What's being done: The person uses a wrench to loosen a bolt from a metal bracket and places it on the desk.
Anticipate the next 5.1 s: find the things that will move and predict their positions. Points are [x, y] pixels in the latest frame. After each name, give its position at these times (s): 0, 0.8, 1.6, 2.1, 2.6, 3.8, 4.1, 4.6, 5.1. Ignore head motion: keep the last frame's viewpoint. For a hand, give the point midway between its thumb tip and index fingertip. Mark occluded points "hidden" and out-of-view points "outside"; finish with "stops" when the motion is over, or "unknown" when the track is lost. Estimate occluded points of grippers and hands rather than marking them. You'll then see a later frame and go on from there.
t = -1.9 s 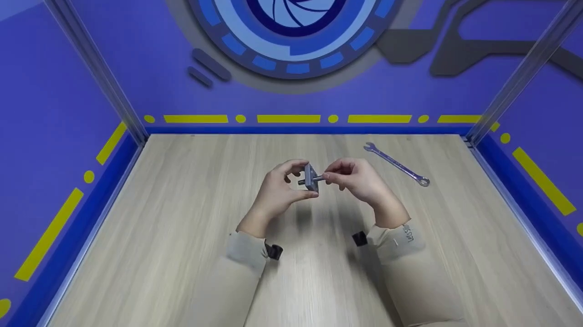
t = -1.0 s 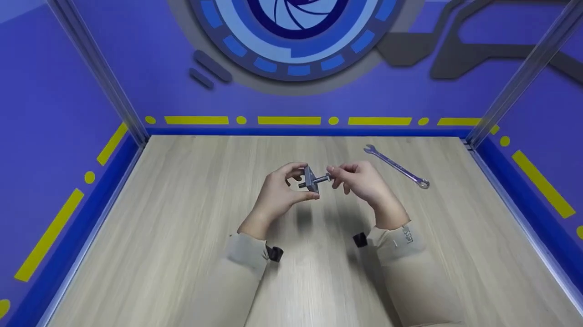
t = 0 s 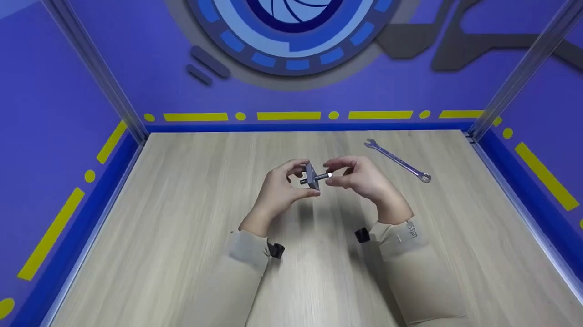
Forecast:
gray metal bracket: [312, 177] [312, 177] [311, 175] [311, 175] [311, 176] [301, 176] stops
steel hex bolt: [320, 177] [320, 177] [321, 174] [320, 174] [318, 176] [309, 176] stops
left hand: [318, 180] [319, 179] [318, 177] [318, 178] [317, 178] [308, 178] [305, 178] [307, 184] [307, 183]

